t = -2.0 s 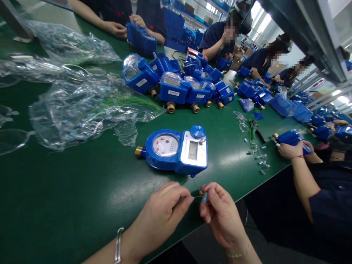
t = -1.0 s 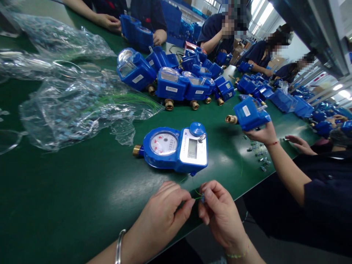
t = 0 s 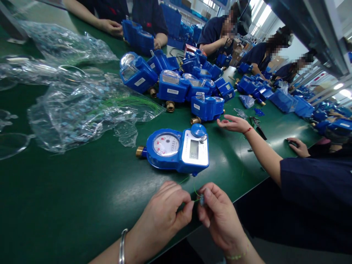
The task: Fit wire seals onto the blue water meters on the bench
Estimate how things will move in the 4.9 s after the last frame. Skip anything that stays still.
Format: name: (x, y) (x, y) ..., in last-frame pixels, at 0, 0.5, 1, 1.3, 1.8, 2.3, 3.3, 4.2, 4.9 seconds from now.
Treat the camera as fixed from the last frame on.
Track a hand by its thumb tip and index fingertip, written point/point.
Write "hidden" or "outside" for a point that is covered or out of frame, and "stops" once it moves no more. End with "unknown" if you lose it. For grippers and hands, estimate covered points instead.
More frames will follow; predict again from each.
small blue seal with green wire: (201, 199) (202, 199) (202, 199) (200, 201) (201, 198) (199, 199) (195, 200) (193, 197) (194, 195)
left hand: (189, 201)/(187, 210) (189, 200)/(187, 209) (189, 203)/(187, 210) (191, 201)/(188, 208) (190, 198)/(191, 205) (189, 198)/(193, 204) (193, 203)/(197, 208) (192, 199)/(195, 206) (192, 196)/(195, 202)
right hand: (205, 189)/(202, 195) (205, 196)/(201, 194) (205, 193)/(200, 194) (202, 195)/(198, 196) (205, 192)/(201, 190) (205, 193)/(199, 194) (198, 200)/(198, 218) (199, 198)/(193, 215) (196, 206)/(192, 199)

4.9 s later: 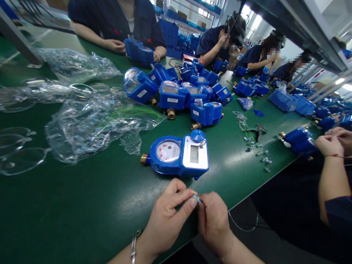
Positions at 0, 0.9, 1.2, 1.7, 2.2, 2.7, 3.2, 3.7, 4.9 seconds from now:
blue water meter: (179, 156) (179, 156) (179, 156) (179, 156) (179, 156) (179, 156) (179, 156) (171, 181) (169, 162)
small blue seal with green wire: (196, 198) (193, 200) hidden hidden hidden (192, 187) (193, 189) (149, 201) (138, 172)
clear plastic bag of wire seals: (102, 125) (102, 125) (102, 125) (102, 125) (102, 125) (102, 125) (102, 125) (102, 125) (91, 143)
left hand: (195, 199)/(198, 204) (192, 197)/(190, 212) (194, 194)/(193, 210) (194, 190)/(194, 205) (193, 188)/(194, 200) (191, 186)/(196, 194) (189, 186)/(192, 196) (143, 194)/(147, 203) (30, 114)/(13, 102)
right hand: (199, 209)/(195, 202) (194, 202)/(193, 219) (196, 208)/(194, 219) (196, 199)/(194, 214) (194, 199)/(193, 207) (194, 199)/(191, 204) (200, 185)/(199, 197) (176, 203)/(188, 176) (101, 248)/(77, 243)

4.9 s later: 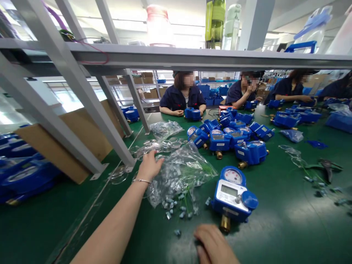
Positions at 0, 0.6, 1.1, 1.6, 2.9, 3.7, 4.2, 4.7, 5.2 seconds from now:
small blue seal with green wire: hidden hidden hidden (277, 245) hidden (292, 208) (250, 216) (251, 214) (275, 225)
clear plastic bag of wire seals: (179, 172) (176, 170) (176, 166) stops
left hand: (164, 157)/(158, 152) (179, 201)/(186, 196) (192, 231)/(199, 218) outside (251, 227)/(247, 218) (251, 227)/(247, 218) (249, 226)/(250, 236) (245, 233)/(249, 249) unknown
right hand: (203, 249)/(194, 237) (195, 228)/(189, 223) outside/(231, 262) (290, 260)/(272, 240) (279, 222)/(273, 214) (277, 227)/(270, 217) (260, 217)/(254, 215) (260, 217)/(253, 212) (271, 229)/(265, 212)

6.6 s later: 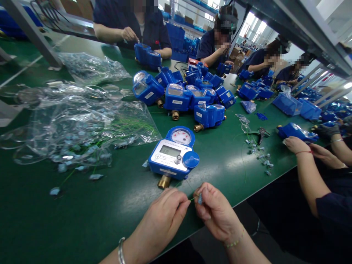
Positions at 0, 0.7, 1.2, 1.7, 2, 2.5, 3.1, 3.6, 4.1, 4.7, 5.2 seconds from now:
left hand: (186, 205)/(186, 210) (186, 203)/(187, 210) (186, 203)/(187, 210) (186, 204)/(187, 210) (187, 205)/(188, 211) (186, 205)/(187, 210) (186, 206)/(187, 212) (187, 204)/(193, 196) (193, 203)/(202, 197) (196, 202)/(201, 203) (195, 199)/(199, 205)
right hand: (205, 189)/(202, 198) (205, 189)/(202, 197) (205, 189)/(202, 198) (204, 188)/(201, 197) (202, 191)/(200, 197) (201, 189)/(198, 198) (198, 192)/(199, 198) (191, 204)/(195, 196) (192, 220)/(201, 197) (198, 213)/(193, 207) (197, 208)/(191, 206)

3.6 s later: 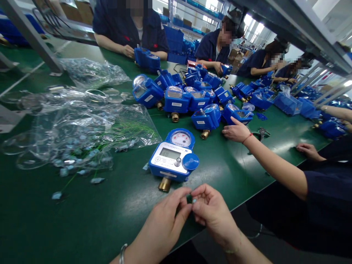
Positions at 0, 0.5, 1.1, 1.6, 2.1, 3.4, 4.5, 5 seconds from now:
small blue seal with green wire: (195, 200) (196, 205) (197, 205) (196, 203) (198, 202) (192, 200) (188, 198) (186, 195)
left hand: (188, 206)/(193, 198) (194, 205)/(203, 199) (196, 204)/(201, 205) (195, 202)/(200, 208) (197, 201)/(201, 210) (190, 201)/(194, 201) (187, 191)/(190, 204) (186, 187)/(188, 200)
right hand: (191, 207)/(196, 198) (193, 222)/(202, 200) (199, 215)/(194, 209) (198, 211)/(192, 208) (199, 203)/(195, 221) (195, 201)/(194, 213) (190, 199)/(186, 213) (189, 198)/(183, 203)

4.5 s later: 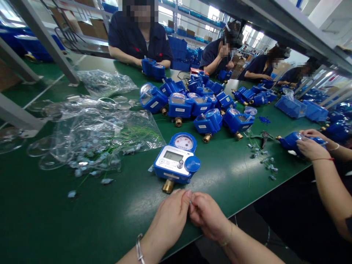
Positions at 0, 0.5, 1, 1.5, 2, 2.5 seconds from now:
blue water meter: (177, 160) (177, 160) (177, 160) (177, 160) (178, 166) (189, 169)
small blue seal with green wire: (191, 199) (189, 197) (187, 195) (187, 195) (180, 198) (199, 201)
left hand: (190, 192)/(192, 205) (188, 189)/(191, 202) (187, 189)/(190, 197) (185, 188)/(188, 194) (167, 191)/(164, 192) (161, 181)/(162, 168)
right hand: (193, 201)/(189, 215) (192, 200)/(186, 205) (191, 197)/(186, 204) (188, 192)/(190, 198) (206, 162)/(202, 162) (188, 141)/(183, 148)

